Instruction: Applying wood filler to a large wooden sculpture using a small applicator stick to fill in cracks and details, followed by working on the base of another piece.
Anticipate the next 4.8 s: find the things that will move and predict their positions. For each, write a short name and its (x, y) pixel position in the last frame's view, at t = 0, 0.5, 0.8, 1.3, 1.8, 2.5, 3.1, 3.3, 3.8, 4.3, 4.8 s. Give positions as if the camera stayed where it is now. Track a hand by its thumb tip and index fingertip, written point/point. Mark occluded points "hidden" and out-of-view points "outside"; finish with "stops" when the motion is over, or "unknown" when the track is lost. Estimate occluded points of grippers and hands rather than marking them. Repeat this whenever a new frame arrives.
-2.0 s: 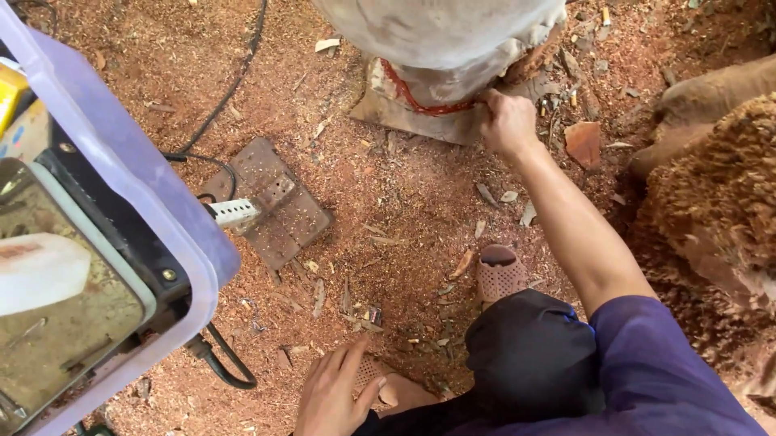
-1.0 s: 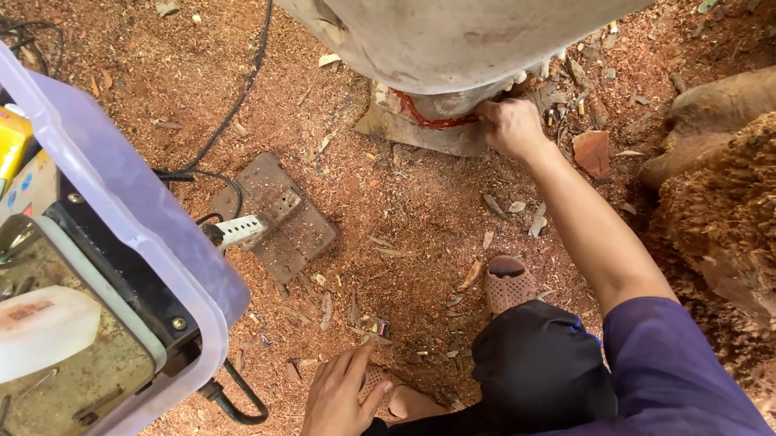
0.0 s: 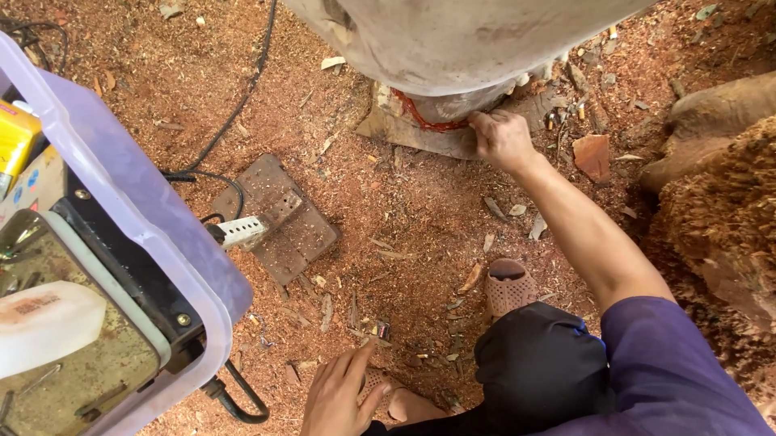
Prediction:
small applicator stick: hidden hidden hidden hidden hidden hidden hidden hidden (465, 127) (494, 116) (494, 116)
left hand: (390, 383)/(372, 339) (389, 388)/(370, 344) (391, 389)/(372, 345) (387, 386)/(369, 343) (384, 385)/(370, 341) (394, 398)/(375, 350) (395, 400)/(376, 352) (396, 403)/(376, 354) (391, 408)/(372, 359) stops
right hand: (483, 119)/(471, 124) (485, 120)/(481, 138) (479, 122)/(474, 131) (486, 123)/(472, 127) (485, 125)/(473, 131) (481, 122)/(473, 137) (456, 122)/(448, 122) (448, 117)/(443, 124) (474, 130)/(467, 131) (510, 117)/(502, 114) (494, 109)/(495, 118)

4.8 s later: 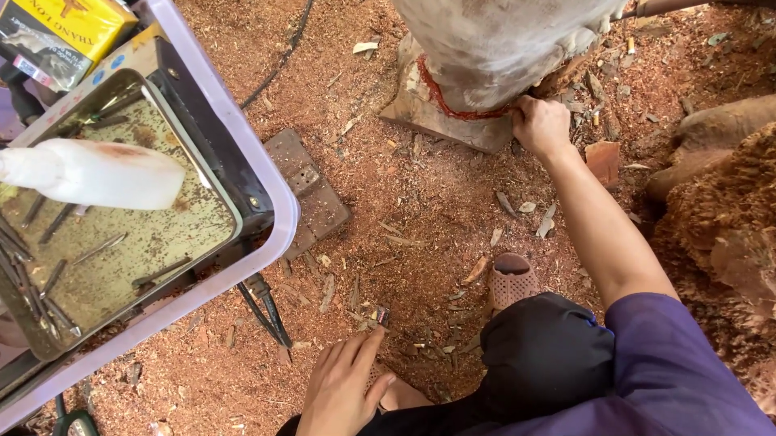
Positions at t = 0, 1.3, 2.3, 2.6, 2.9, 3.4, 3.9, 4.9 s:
right hand: (513, 103)/(513, 112) (515, 107)/(511, 111) (521, 107)/(518, 116) (513, 109)/(506, 110) (505, 106)/(499, 110) (505, 112)/(501, 119) (511, 108)/(506, 114) (498, 110)/(494, 118)

